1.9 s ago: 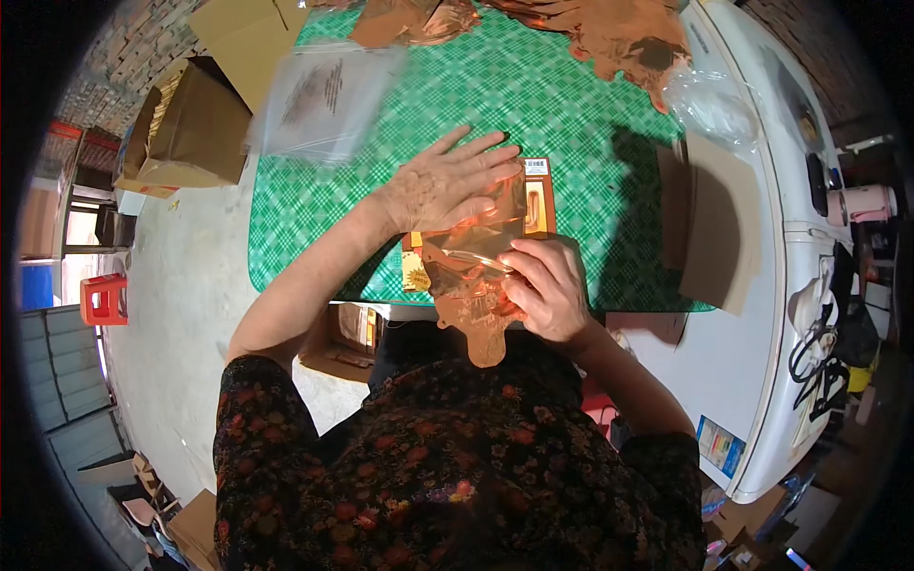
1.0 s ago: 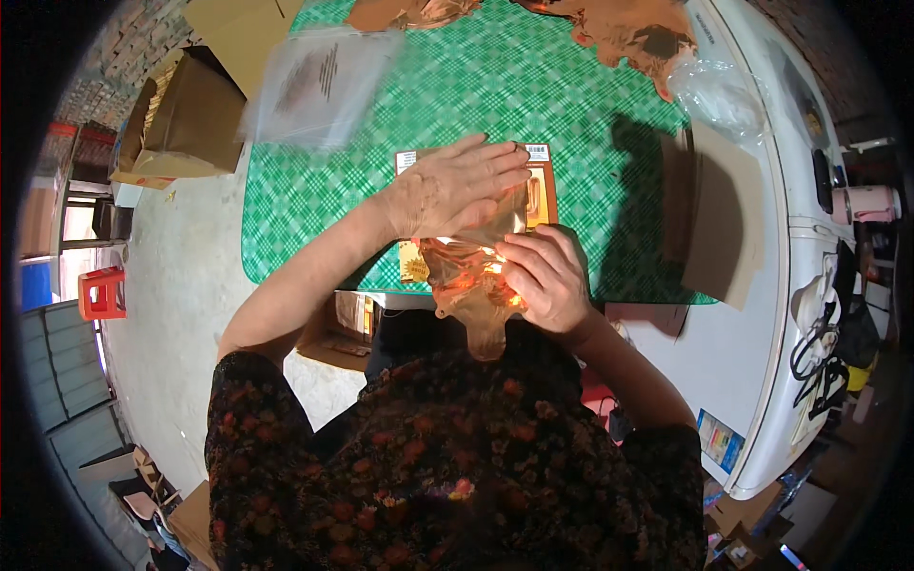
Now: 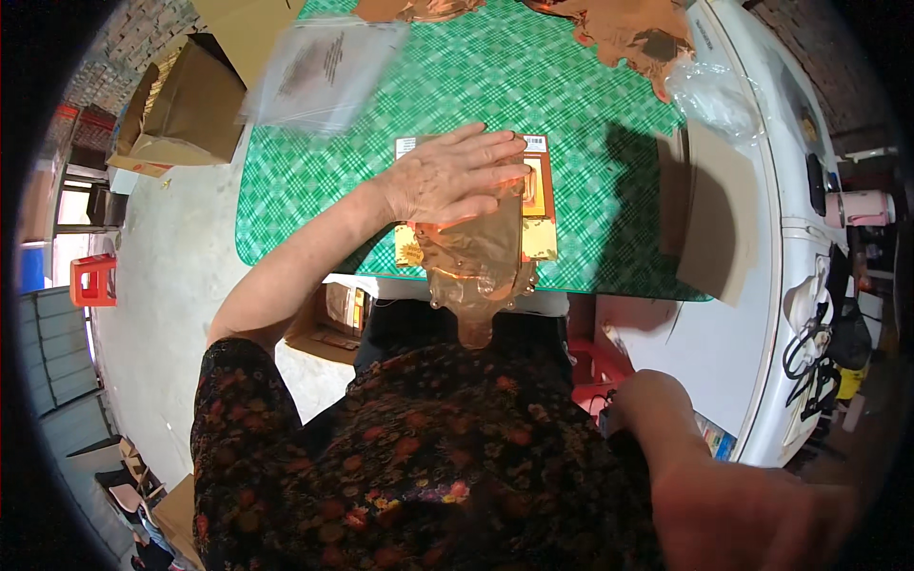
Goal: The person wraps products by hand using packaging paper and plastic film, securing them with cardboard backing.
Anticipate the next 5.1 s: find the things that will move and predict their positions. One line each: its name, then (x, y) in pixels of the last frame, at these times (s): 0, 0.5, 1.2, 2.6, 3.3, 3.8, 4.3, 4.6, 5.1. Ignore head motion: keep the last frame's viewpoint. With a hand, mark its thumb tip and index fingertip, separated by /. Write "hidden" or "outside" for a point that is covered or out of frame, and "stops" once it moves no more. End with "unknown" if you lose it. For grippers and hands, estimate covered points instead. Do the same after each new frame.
cardboard backing card with printed front: (531, 197) (531, 197) (531, 197) (665, 111) (543, 83) stops

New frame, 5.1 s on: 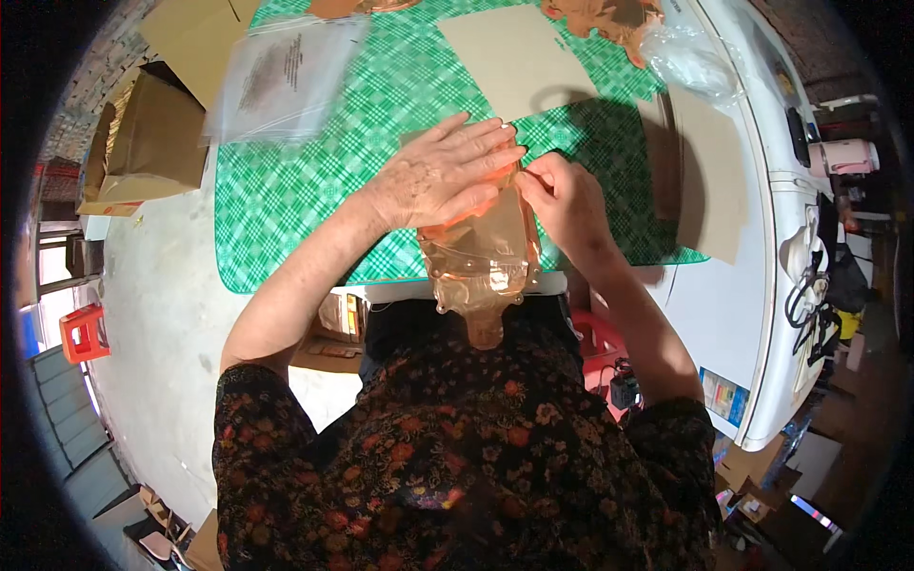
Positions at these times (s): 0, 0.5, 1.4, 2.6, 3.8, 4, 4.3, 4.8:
left hand: (492, 192)/(517, 148) (493, 188)/(517, 144) (491, 179)/(513, 131) (482, 171)/(503, 144) (491, 218)/(506, 167) (491, 219)/(512, 166) (492, 222)/(504, 175) (493, 225)/(499, 178)
right hand: (521, 175)/(537, 176) (530, 189)/(536, 197) (514, 170)/(532, 183) (517, 166)/(533, 167) (520, 166)/(531, 168) (525, 166)/(533, 164) (510, 171)/(503, 140) (500, 177)/(500, 138)

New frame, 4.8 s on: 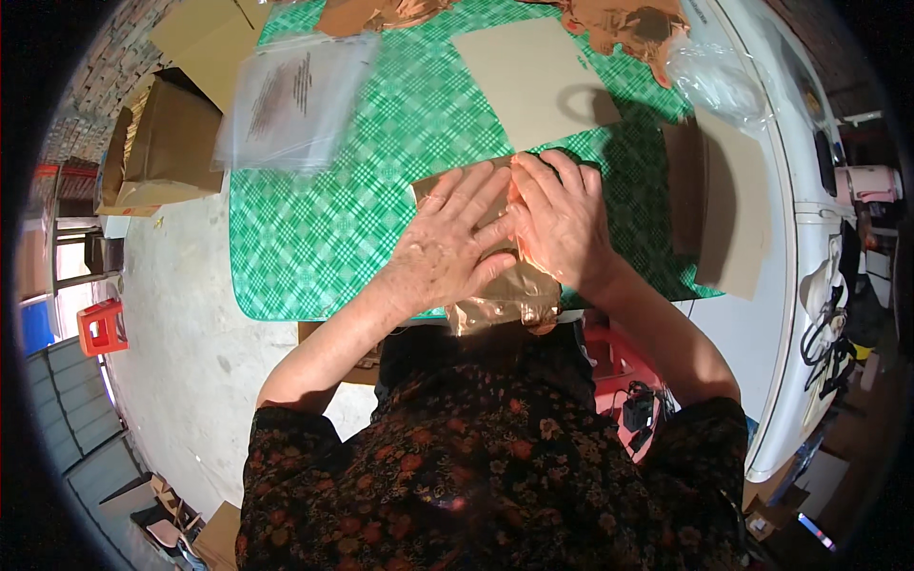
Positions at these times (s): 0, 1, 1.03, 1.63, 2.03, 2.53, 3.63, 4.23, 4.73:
rose-gold foil balloon: (500, 277) (497, 256) (497, 256) (497, 255) (498, 256) hidden (500, 260) (499, 266) (495, 289)
cardboard backing card with printed front: (534, 81) (530, 78) (535, 77) (558, 101) (550, 99) (530, 109) (514, 96) (496, 125) (474, 182)
left hand: (509, 259)/(516, 211) (509, 266)/(531, 216) stops
right hand: (517, 209)/(518, 169) (550, 103)/(586, 64) (559, 105)/(586, 62) (590, 125)/(600, 62) (571, 107)/(596, 56) (559, 106)/(586, 68) (538, 38)/(547, 45) (514, 63)/(520, 69) (484, 119)/(482, 112)

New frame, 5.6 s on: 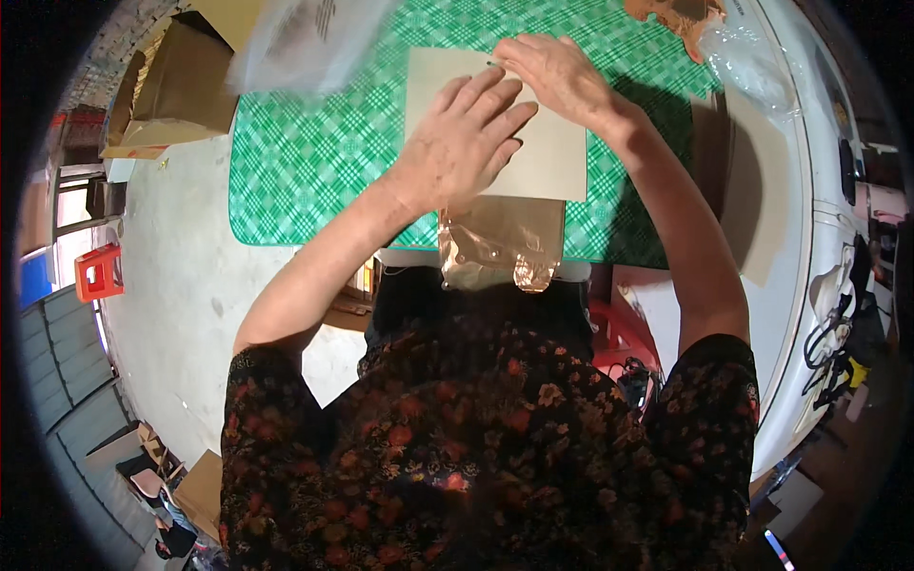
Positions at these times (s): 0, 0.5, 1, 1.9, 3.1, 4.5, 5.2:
left hand: (513, 143)/(529, 105) (510, 145)/(527, 104) (521, 145)/(537, 92) (521, 136)/(530, 84) (528, 155)/(535, 94) (503, 129)/(517, 123) (433, 252)/(469, 195)
right hand: (509, 65)/(503, 56) (501, 188)/(520, 109) (521, 217)/(538, 136) (528, 251)/(509, 223) (554, 227)/(537, 201) (544, 234)/(537, 212) (544, 230)/(540, 208)

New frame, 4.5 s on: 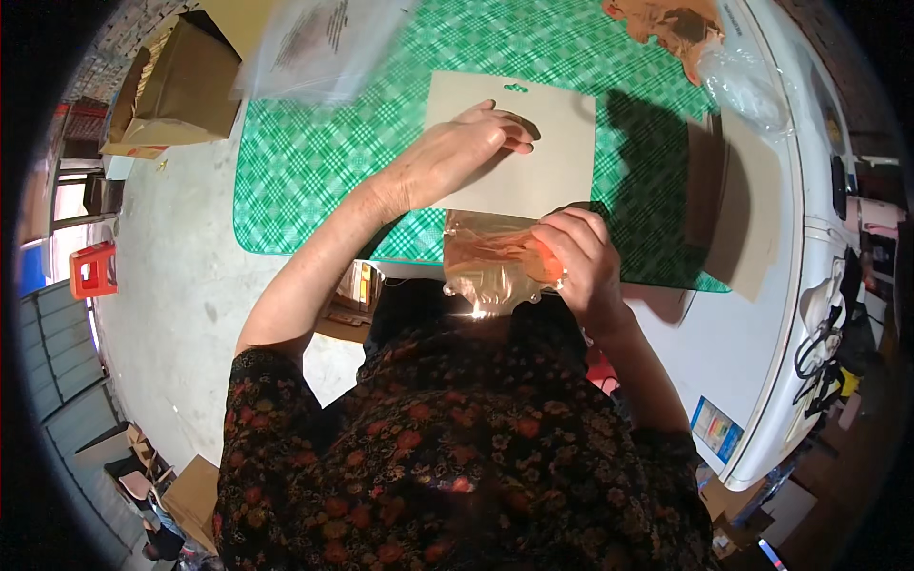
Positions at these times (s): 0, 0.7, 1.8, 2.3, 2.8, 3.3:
rose-gold foil balloon: (496, 257) (502, 259) (518, 183) stops
left hand: (512, 148)/(524, 143) (438, 265)/(476, 211) (476, 211)/(460, 198) (476, 195)/(459, 190) stops
right hand: (545, 250)/(540, 229) (545, 246)/(543, 226) (569, 208)/(573, 200) (571, 198)/(572, 190) (568, 218)/(580, 193) (566, 217)/(578, 188)

